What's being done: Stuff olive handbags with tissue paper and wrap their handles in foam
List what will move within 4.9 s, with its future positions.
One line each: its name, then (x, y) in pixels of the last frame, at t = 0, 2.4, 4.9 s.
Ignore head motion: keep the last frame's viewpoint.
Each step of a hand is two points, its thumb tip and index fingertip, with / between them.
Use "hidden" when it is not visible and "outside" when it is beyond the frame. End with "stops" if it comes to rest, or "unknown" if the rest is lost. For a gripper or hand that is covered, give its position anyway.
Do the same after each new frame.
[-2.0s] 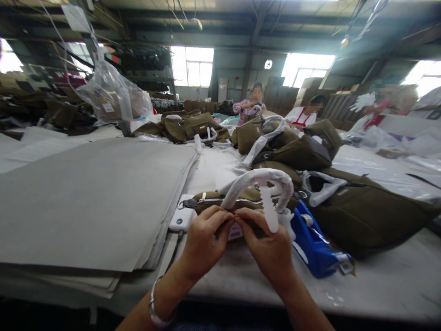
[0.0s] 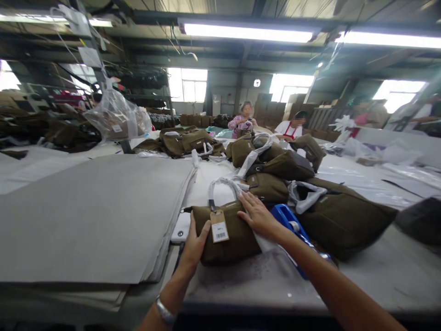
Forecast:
olive handbag with hang tag: (226, 234) (248, 195) hidden
right hand: (238, 210)/(237, 195) (294, 212)/(303, 187) (213, 117)/(214, 118)

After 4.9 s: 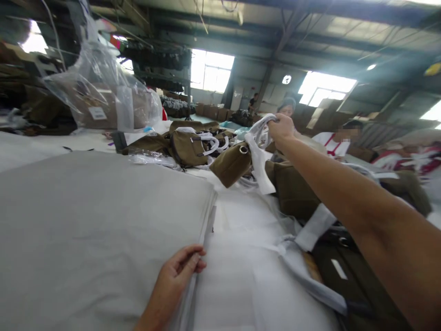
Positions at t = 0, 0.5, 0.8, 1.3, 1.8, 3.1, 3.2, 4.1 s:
small olive handbag with foam-wrapped handles: (232, 165) (268, 178) (302, 191) (408, 232) (410, 197) hidden hidden (434, 198)
left hand: (202, 253)/(204, 249) (212, 271)/(209, 252) (215, 269)/(213, 253) (220, 271)/(217, 255) (216, 266)/(214, 253) (214, 274)/(223, 274) (214, 274)/(222, 274) unknown

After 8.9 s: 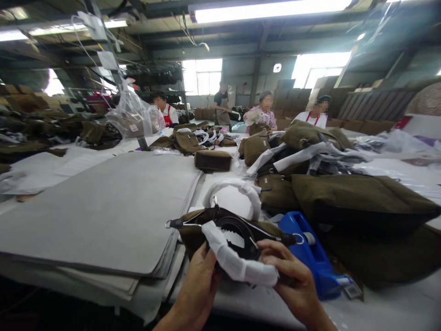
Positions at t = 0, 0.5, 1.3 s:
small olive handbag with black strap: (224, 242) (221, 248) (217, 252)
left hand: (223, 239)/(227, 241) (254, 259)/(253, 249) (204, 204)/(211, 208)
right hand: (265, 272)/(259, 267) (257, 249)/(249, 243) (246, 228)/(245, 209)

